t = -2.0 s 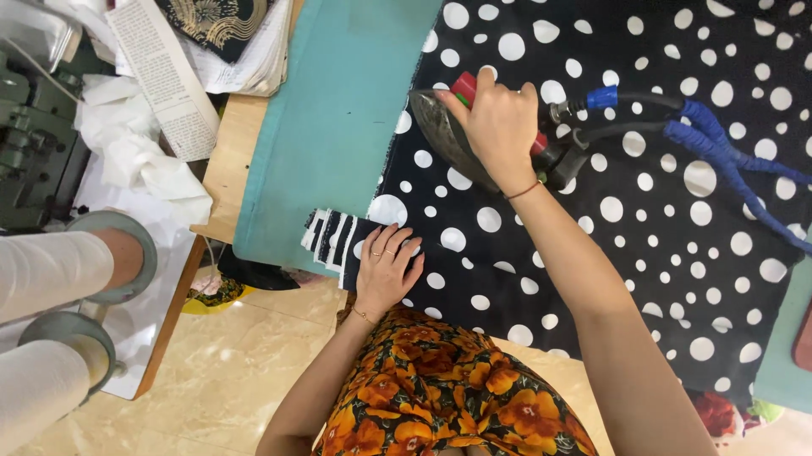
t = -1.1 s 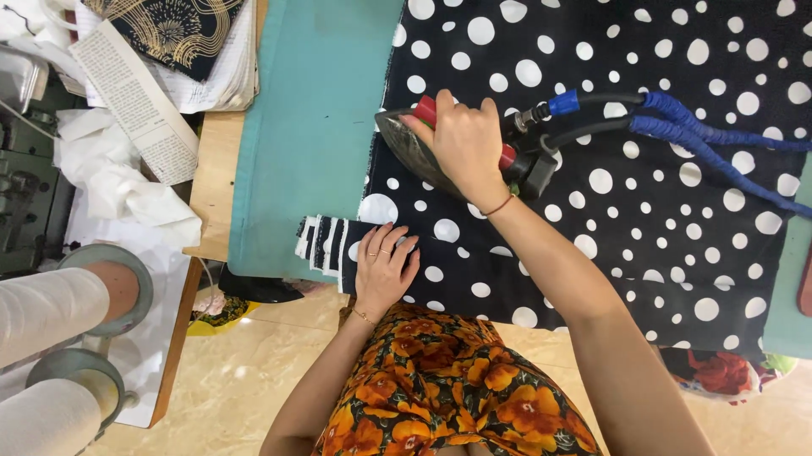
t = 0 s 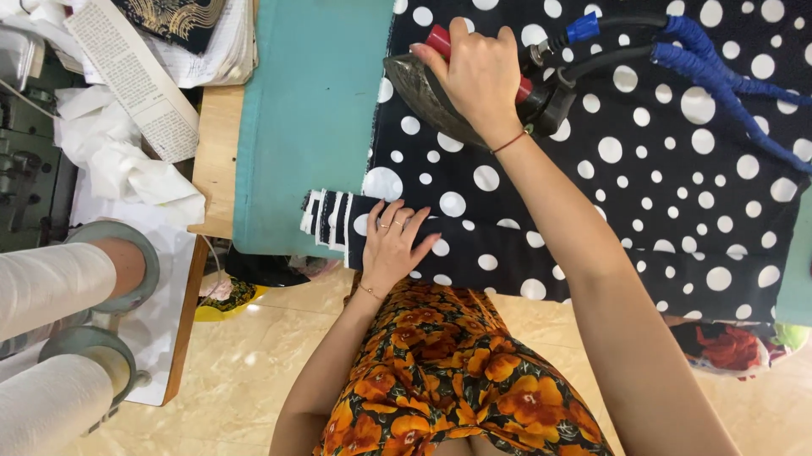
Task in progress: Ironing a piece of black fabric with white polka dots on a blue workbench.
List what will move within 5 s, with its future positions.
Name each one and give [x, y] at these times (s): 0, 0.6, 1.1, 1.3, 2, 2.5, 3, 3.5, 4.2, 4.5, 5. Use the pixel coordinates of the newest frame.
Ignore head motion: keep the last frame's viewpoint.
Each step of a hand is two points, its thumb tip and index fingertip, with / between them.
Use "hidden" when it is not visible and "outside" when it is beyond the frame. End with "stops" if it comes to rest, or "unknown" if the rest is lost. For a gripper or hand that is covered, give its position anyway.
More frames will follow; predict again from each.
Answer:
steam iron with red handle: [477, 91] [507, 208] [510, 206] [515, 186] [567, 69] [593, 131] [608, 72] [586, 3] outside [554, 16] outside
left hand: [436, 235]/[426, 212] [433, 248]/[431, 241] [430, 228]/[425, 215] [428, 219]/[421, 208] [453, 248]/[466, 239] [481, 197]/[485, 189] [474, 205]/[464, 208] [480, 198]/[473, 197] [484, 194]/[478, 192] [481, 192]/[474, 190] [478, 191]/[471, 189]
right hand: [413, 50]/[461, 52] [441, 211]/[486, 193] [442, 204]/[490, 191] [447, 178]/[498, 167] [506, 37]/[557, 29] [525, 119]/[575, 107] [542, 47]/[594, 40] outside outside outside outside

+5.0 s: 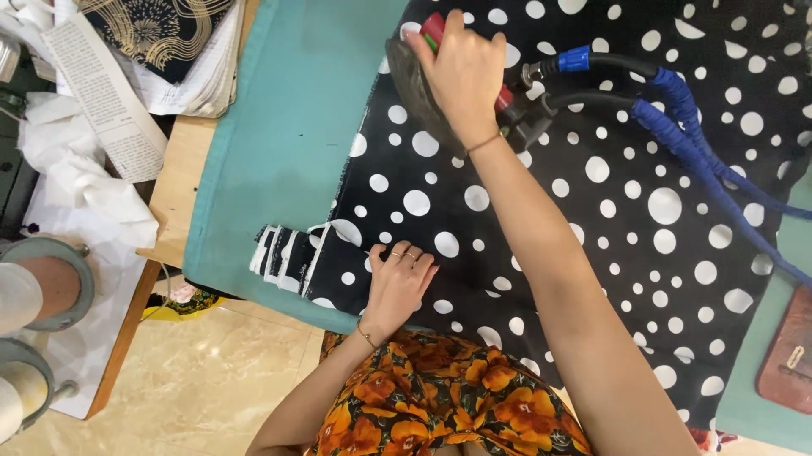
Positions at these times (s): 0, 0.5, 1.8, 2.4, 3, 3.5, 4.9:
steam iron with red handle: [462, 94] [475, 100] [460, 156] [453, 135] [447, 98] [457, 71] [445, 213]
left hand: [434, 266]/[426, 263] [429, 266]/[422, 260] [406, 275]/[399, 248] [306, 219]/[283, 199] [303, 219]/[282, 200] [300, 217]/[283, 201] [300, 221]/[287, 209]
right hand: [406, 32]/[454, 34] [421, 41]/[465, 47] [407, 112]/[451, 119] [407, 77]/[448, 92] [400, 33]/[441, 38] outside/[450, 25] [384, 195]/[427, 190]

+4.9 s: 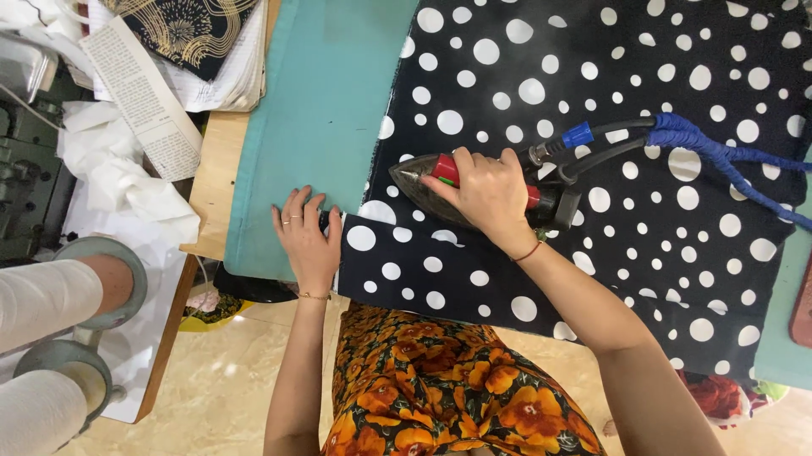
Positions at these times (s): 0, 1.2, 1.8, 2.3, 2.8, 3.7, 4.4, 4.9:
steam iron with red handle: [485, 193] [508, 136] [563, 140] [615, 229] [654, 154] [642, 82] [630, 120] [616, 132]
right hand: [421, 177]/[464, 170] [450, 94]/[499, 101] [509, 100]/[551, 93] [557, 197]/[600, 202] [600, 109]/[648, 115] [608, 47]/[648, 43] [600, 102]/[636, 101] [575, 105]/[614, 102]

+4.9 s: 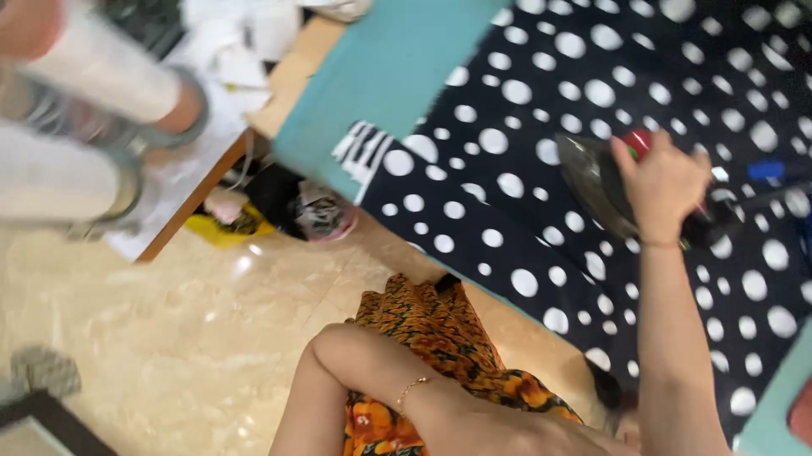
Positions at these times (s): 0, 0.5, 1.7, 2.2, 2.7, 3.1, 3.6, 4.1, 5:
steam iron with red handle: [644, 190] [647, 166] [641, 193] [584, 221] [593, 142] [604, 131] [617, 118] [629, 113] [634, 109]
right hand: [619, 151]/[653, 164] [613, 105]/[654, 122] [601, 145]/[646, 147] [531, 180]/[576, 188] [559, 80]/[597, 107] [577, 63]/[612, 91] [600, 41]/[632, 73] [620, 33]/[650, 65] [625, 32]/[655, 63]

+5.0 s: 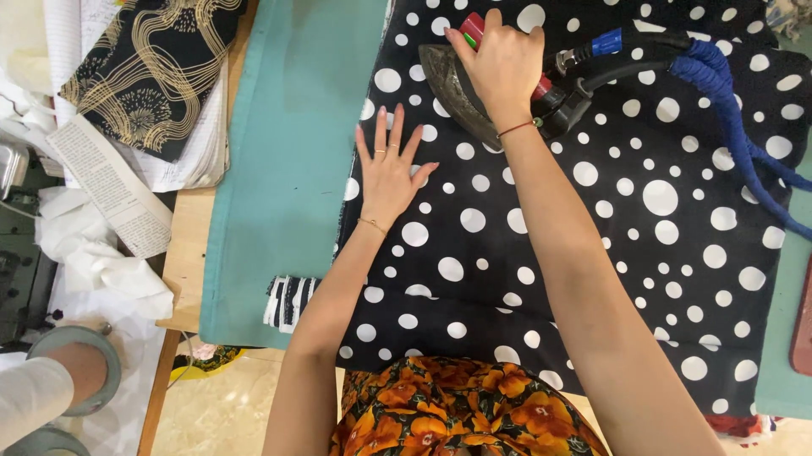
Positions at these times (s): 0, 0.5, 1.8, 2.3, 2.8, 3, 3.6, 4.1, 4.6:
steam iron with red handle: [500, 86] [501, 87] [510, 275] [511, 274] [470, 274] [470, 271] [471, 283] [481, 247] [505, 169]
left hand: [434, 164]/[417, 126] [332, 171]/[303, 150] [346, 215]/[345, 186] [341, 279]/[324, 256] [334, 312]/[316, 297] [334, 312]/[315, 297] [334, 309]/[316, 297] [345, 316]/[323, 306] [341, 324]/[320, 316]
right hand: [449, 28]/[492, 38] [449, 30]/[493, 40] [446, 283]/[488, 266] [447, 276]/[490, 260] [405, 271]/[448, 259] [403, 269]/[447, 256] [402, 291]/[443, 269] [419, 225]/[458, 211] [463, 143]/[494, 139]

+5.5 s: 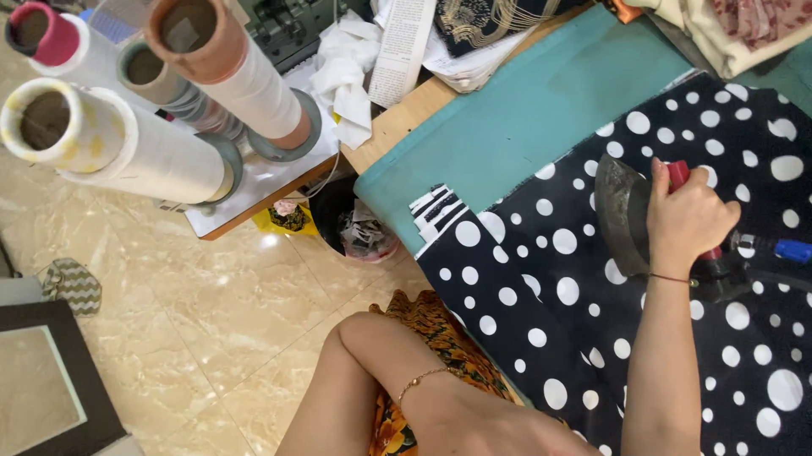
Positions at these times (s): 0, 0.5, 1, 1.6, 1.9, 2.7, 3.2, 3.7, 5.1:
steam iron with red handle: [667, 225] [674, 214] [680, 212] [670, 272] [668, 351] outside outside outside outside
right hand: [661, 177]/[687, 197] [671, 171]/[696, 189] [677, 167]/[700, 184] [647, 217]/[684, 239] [639, 291]/[672, 322] [737, 401]/[789, 431] outside outside outside

